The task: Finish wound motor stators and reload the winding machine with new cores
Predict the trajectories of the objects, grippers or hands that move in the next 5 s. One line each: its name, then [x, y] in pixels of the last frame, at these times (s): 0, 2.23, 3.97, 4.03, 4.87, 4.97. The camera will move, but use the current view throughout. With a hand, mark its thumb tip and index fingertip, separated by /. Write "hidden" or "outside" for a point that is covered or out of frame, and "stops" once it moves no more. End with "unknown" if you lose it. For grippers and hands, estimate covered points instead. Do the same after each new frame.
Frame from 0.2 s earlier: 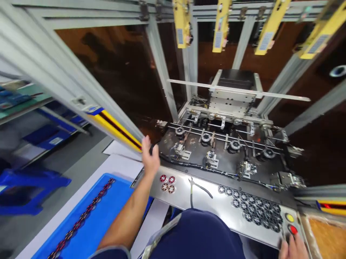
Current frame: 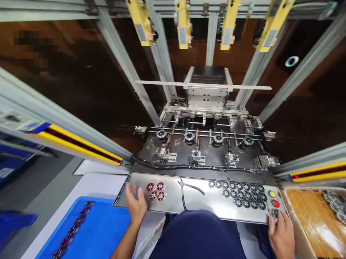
left hand: [141, 186]/[129, 179] [155, 185]/[151, 179] stops

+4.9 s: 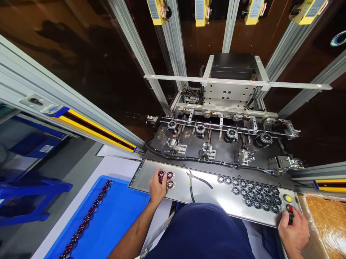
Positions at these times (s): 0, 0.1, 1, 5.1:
left hand: [165, 175]/[161, 169] [165, 175]/[161, 168] [165, 175]/[161, 168] [137, 179]/[141, 174]
right hand: [284, 212]/[291, 207] [284, 212]/[291, 207] [285, 212]/[291, 207] [228, 153]/[224, 143]

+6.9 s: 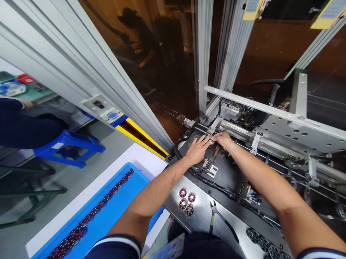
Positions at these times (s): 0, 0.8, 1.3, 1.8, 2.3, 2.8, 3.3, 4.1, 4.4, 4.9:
left hand: [203, 152]/[211, 141] [210, 155]/[211, 138] [242, 176]/[245, 161] [238, 174]/[245, 161] [235, 175]/[244, 162] [279, 196]/[275, 182] [277, 202]/[291, 189] [276, 203]/[291, 191] [322, 218]/[324, 210] [323, 230]/outside
right hand: [210, 133]/[212, 133] [241, 167]/[243, 164] [243, 154]/[245, 152] [243, 153]/[244, 152] [318, 200]/[321, 199] [288, 187]/[289, 187] [284, 172]/[284, 171] [300, 188]/[300, 187] outside outside

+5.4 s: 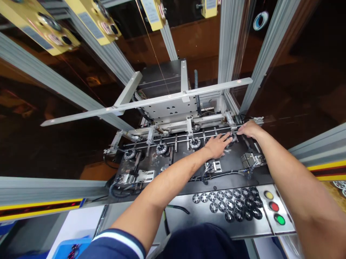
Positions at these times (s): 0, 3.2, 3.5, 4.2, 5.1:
left hand: [222, 155]/[234, 140] outside outside outside outside

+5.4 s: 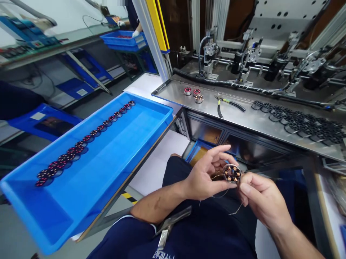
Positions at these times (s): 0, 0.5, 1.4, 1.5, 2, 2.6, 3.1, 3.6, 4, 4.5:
copper-wound motor stator: [232, 174] [236, 172] [239, 181] [238, 180] [235, 177] [237, 180] [236, 181] [242, 183] [244, 186] [247, 185]
left hand: [236, 190]/[231, 147] [242, 185]/[244, 162] [248, 192]/[250, 173] [247, 191]/[249, 173] [244, 193]/[244, 170] [246, 197]/[246, 174] [244, 199]/[248, 176] [250, 204]/[253, 178] [253, 212]/[255, 185] [259, 207]/[255, 177]
right hand: [240, 183]/[243, 197] [245, 184]/[245, 187] [254, 180]/[249, 185] [254, 182]/[252, 182] [257, 185]/[254, 179] [252, 188]/[251, 192] [250, 191]/[253, 191] [248, 197]/[258, 185] [250, 196]/[249, 201] [257, 192]/[257, 192]

